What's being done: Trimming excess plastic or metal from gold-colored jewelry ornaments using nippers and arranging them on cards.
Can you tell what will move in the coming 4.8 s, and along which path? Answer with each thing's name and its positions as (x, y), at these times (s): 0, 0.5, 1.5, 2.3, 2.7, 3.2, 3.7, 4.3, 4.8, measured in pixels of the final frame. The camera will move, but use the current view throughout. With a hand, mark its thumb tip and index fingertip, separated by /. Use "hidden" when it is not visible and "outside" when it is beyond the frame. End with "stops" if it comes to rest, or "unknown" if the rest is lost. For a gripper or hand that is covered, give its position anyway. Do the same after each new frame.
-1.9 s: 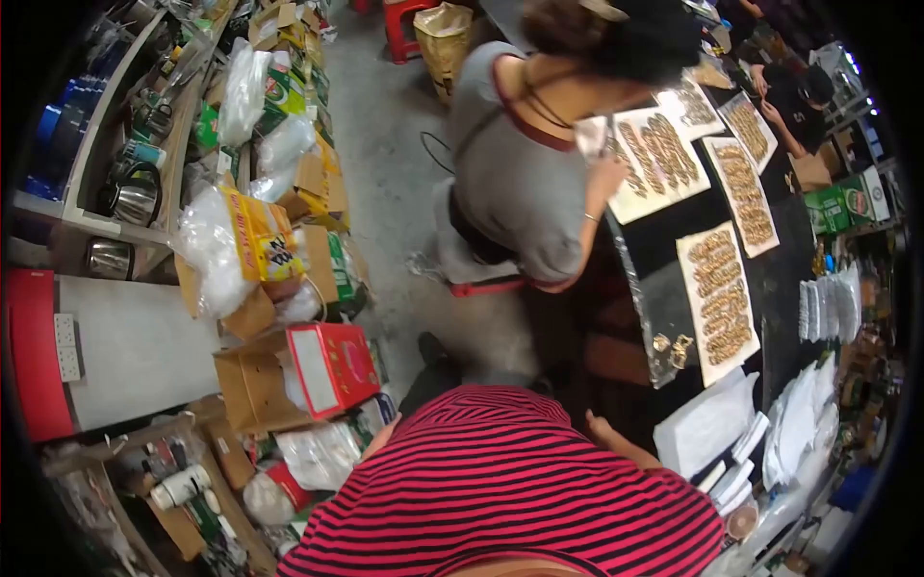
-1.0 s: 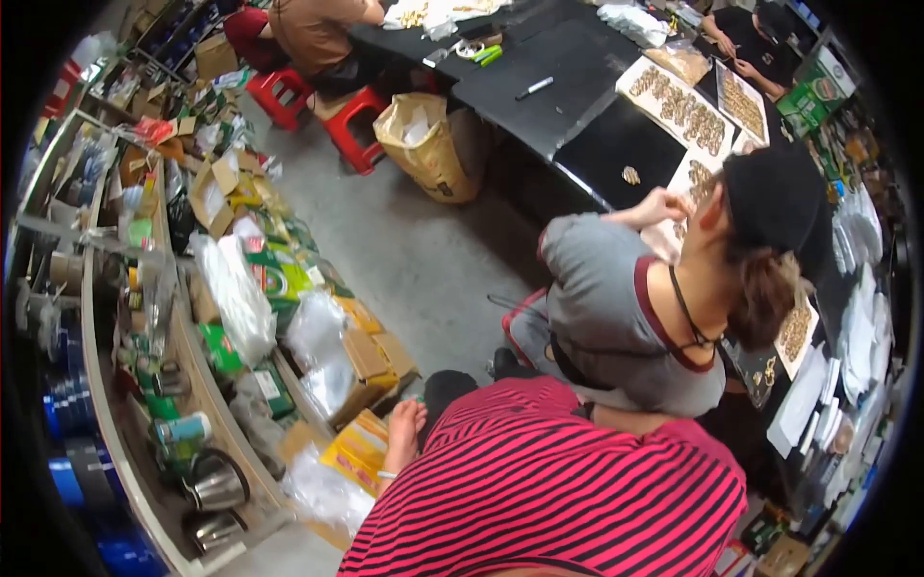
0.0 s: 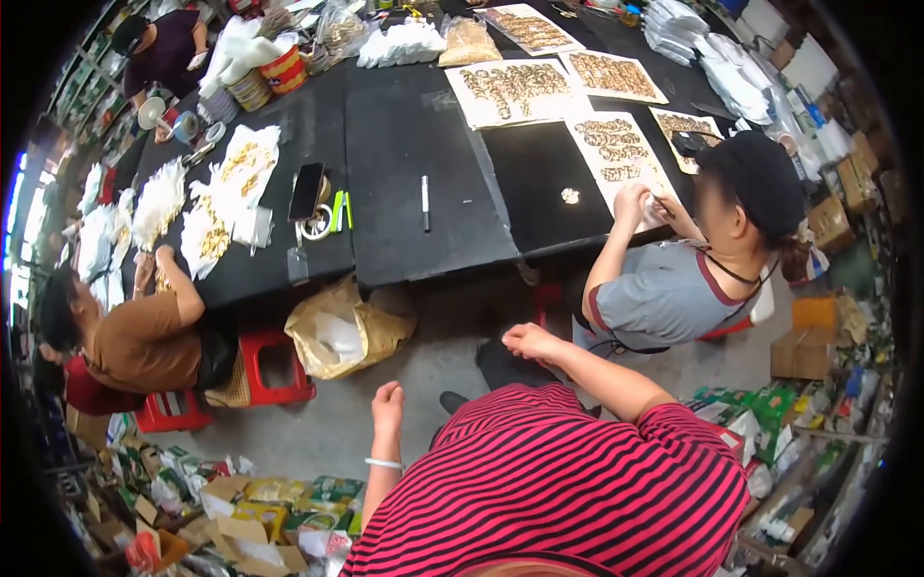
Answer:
short gold chain: hidden hidden hidden (396, 118) (363, 129) (369, 126) (383, 134) stops
short gold chain: hidden hidden hidden (393, 118) (364, 132) (375, 137) (387, 145) stops
round gold ornament: hidden hidden hidden hidden hidden (492, 124) (490, 128) (488, 120) (463, 138)
left hand: (400, 389)/(398, 384) (407, 270)/(404, 265) (418, 140)/(413, 125) (394, 104)/(404, 107) (361, 134)/(363, 131) (372, 139)/(375, 137) (388, 149)/(389, 141) (461, 125)/(466, 114) (470, 136)/(472, 136)
right hand: (502, 336)/(504, 344) (448, 178)/(445, 179) (483, 27)/(487, 26) (415, 89)/(416, 88) (480, 72)/(483, 72) (497, 116)/(500, 116) (495, 126)/(497, 125) (496, 119)/(498, 119) (473, 129)/(472, 123)

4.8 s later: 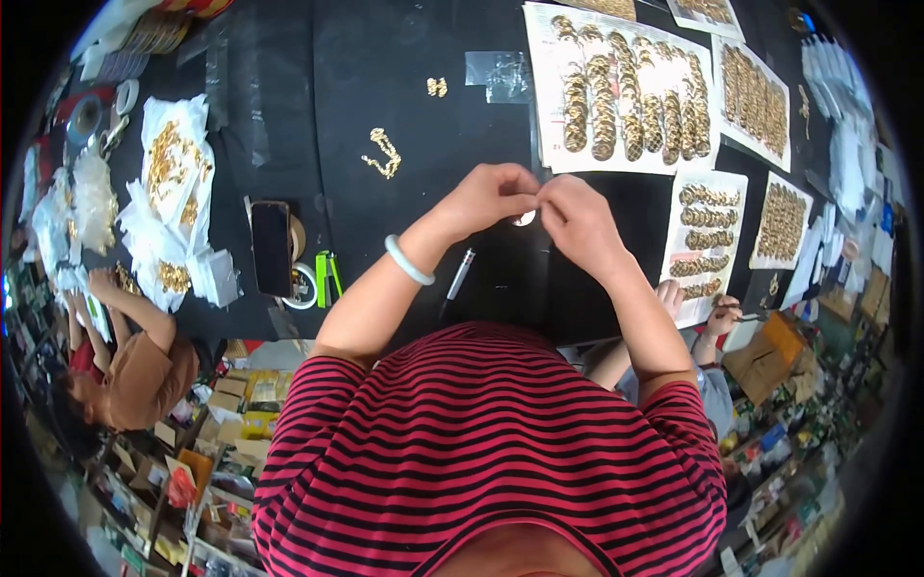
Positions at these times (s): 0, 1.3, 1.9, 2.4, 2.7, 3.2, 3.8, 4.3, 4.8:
short gold chain: (436, 87) (495, 173) (502, 178) (491, 235) (492, 245) (494, 254) (472, 243) hidden hidden
round gold ornament: (524, 218) (425, 200) (439, 209) (472, 227) (472, 236) (475, 244) (471, 243) hidden hidden
left hand: (536, 202)/(538, 196) (419, 200)/(421, 199) (430, 214)/(432, 212) (461, 236)/(462, 232) (462, 248)/(463, 242) (465, 256)/(463, 254) (459, 251)/(458, 247) (458, 203)/(456, 193) (419, 189)/(413, 168)
right hand: (545, 203)/(548, 196) (515, 179)/(519, 171) (508, 182)/(510, 185) (511, 231)/(507, 234) (509, 247)/(505, 253) (511, 253)/(508, 257) (496, 252)/(494, 246) (474, 195)/(478, 194) outside

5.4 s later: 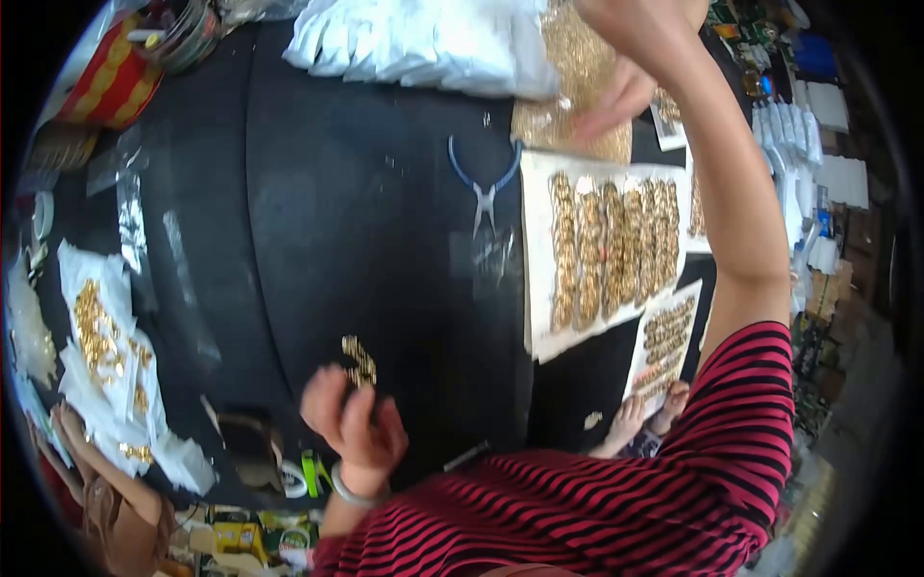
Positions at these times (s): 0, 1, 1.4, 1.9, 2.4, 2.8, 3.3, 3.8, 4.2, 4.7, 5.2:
blue-handled pliers: (484, 190) (473, 206) (442, 265) (462, 495) (466, 502) (490, 389) (590, 301) (578, 307) (581, 325) (568, 333) (575, 349)
short gold chain: hidden hidden hidden (406, 432) (418, 443) (426, 451) stops
short gold chain: (361, 375) (361, 375) (361, 375) (361, 375) (361, 375) (360, 366) (338, 382) (343, 407) (349, 414) stops
round gold ornament: hidden (421, 382) (409, 411) (426, 455) (437, 474) (431, 430) stops
left hand: (385, 399)/(364, 381) (423, 397)/(424, 390) (405, 424)/(407, 417) (427, 469)/(428, 464) (443, 491)/(442, 482) (338, 358)/(332, 349) (327, 404)/(321, 405) (337, 427)/(333, 426) (345, 441)/(342, 438) (350, 437)/(348, 434) (387, 433)/(386, 430)
right hand: outside (481, 168)/(446, 154) (431, 262)/(419, 253) (470, 456)/(459, 450) (472, 467)/(463, 464) (480, 377)/(485, 369) (566, 287)/(572, 289) (564, 289)/(571, 287) (569, 307)/(576, 303) (558, 327)/(569, 319) (563, 343)/(573, 336)

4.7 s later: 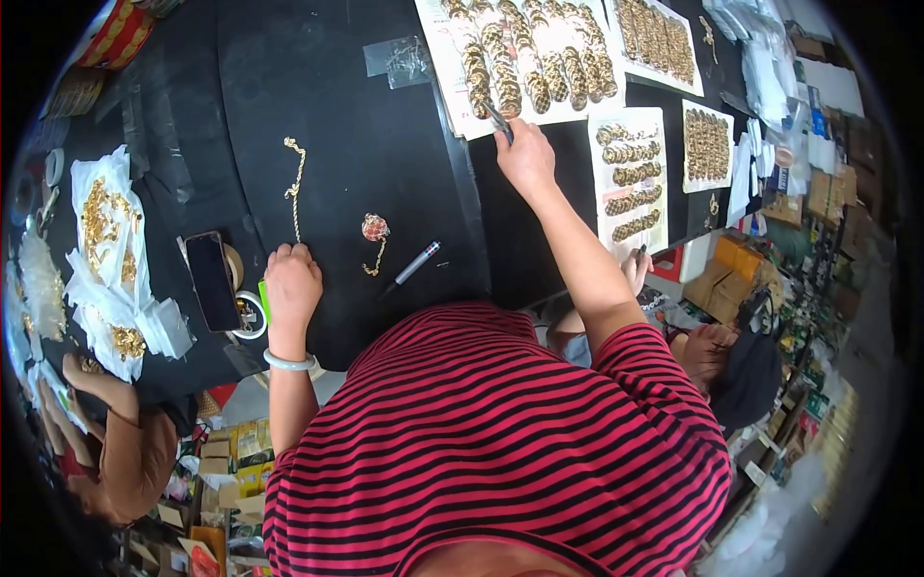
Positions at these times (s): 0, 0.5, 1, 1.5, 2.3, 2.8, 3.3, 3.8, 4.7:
blue-handled pliers: (501, 124) (505, 127) (438, 213) (280, 183) (417, 141) (393, 133) (419, 140) stops
short gold chain: (299, 162) (299, 162) (299, 162) (291, 147) (389, 156) (381, 164) (386, 180) (385, 187) (385, 188)
round gold ornament: (482, 107) (479, 99) (394, 213) (316, 270) (343, 246) (355, 205) (378, 186) (374, 194) (374, 199)
left hand: (308, 263)/(305, 260) (330, 231)/(326, 222) (392, 223)/(389, 210) (313, 275)/(310, 270) (339, 251)/(337, 247) (348, 212)/(348, 208) (374, 193)/(372, 188) (378, 196)/(375, 191) (377, 200)/(376, 195)
right hand: (499, 133)/(512, 128) (503, 140)/(513, 135) (445, 220)/(445, 207) (296, 187)/(293, 177) (414, 158)/(416, 149) (388, 158)/(387, 151) (400, 178)/(400, 162) (399, 186)/(400, 167) (401, 186)/(403, 168)

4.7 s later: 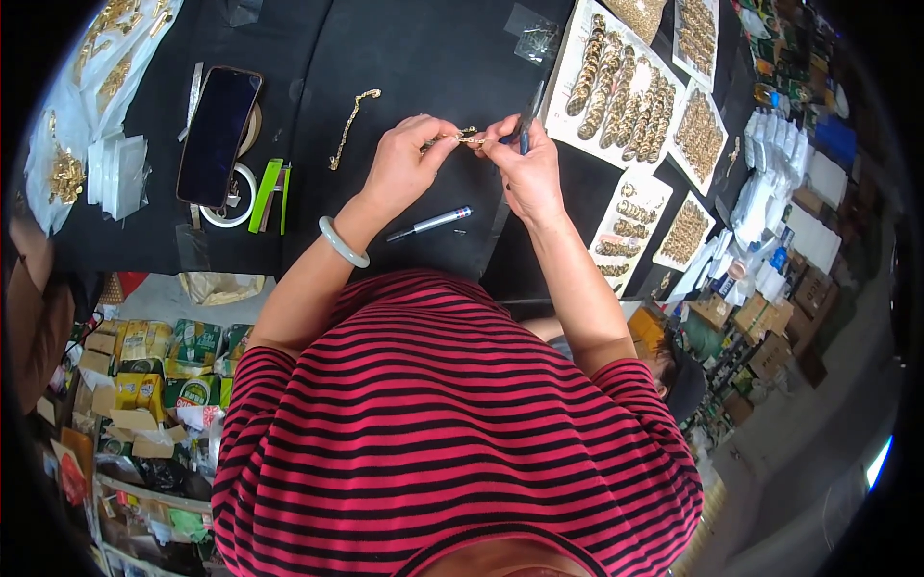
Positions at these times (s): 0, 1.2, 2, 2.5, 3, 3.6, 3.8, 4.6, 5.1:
blue-handled pliers: (528, 121) (507, 88) (486, 87) (513, 104) (514, 108) (503, 114) (490, 117) (456, 173) (523, 162)
short gold chain: (348, 125) (348, 125) (348, 125) (348, 125) (348, 125) (348, 125) (348, 125) (348, 125) (369, 116)
round gold ornament: (448, 138) (432, 136) (430, 138) (444, 127) (449, 129) (456, 131) (452, 134) (419, 150) (419, 150)
left hand: (453, 142)/(452, 136) (433, 136)/(432, 131) (435, 138)/(434, 134) (445, 126)/(445, 121) unknown
right hand: (484, 143)/(499, 129) (477, 103)/(486, 100) (479, 99)/(490, 98) (482, 114)/(490, 110) (476, 127)/(490, 115) (466, 127)/(481, 117) (469, 141)/(478, 128) (466, 171)/(463, 154) (512, 146)/(507, 145)

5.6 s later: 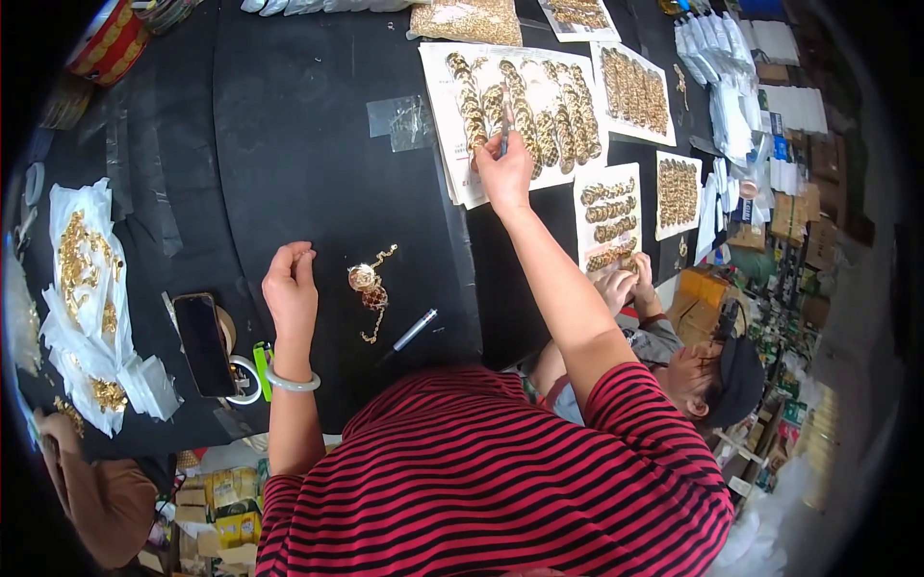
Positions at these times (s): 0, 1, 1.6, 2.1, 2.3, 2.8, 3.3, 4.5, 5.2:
blue-handled pliers: (504, 133) (525, 171) (485, 300) (393, 378) (403, 381) (401, 353) (417, 356) (405, 392) (476, 268)
short gold chain: hidden hidden (334, 314) (322, 442) (341, 425) (348, 408) (365, 397) (382, 420) (387, 263)
round gold ornament: (479, 154) (500, 172) (447, 320) (349, 388) (357, 392) (352, 375) (369, 372) (382, 387) (364, 283)
left hand: (305, 254)/(305, 245) (452, 172)/(464, 159) (312, 315)/(309, 302) (300, 415)/(305, 394) (312, 414)/(317, 394) (327, 400)/(330, 377) (361, 409)/(347, 387) (381, 442)/(383, 445) (356, 320)/(349, 302)
right hand: (484, 143)/(490, 146) (506, 165)/(513, 172) (453, 313)/(461, 313) (367, 411)/(374, 407) (370, 421)/(381, 409) (362, 397)/(382, 381) (373, 400)/(386, 381) (428, 385)/(407, 400) (466, 283)/(470, 269)

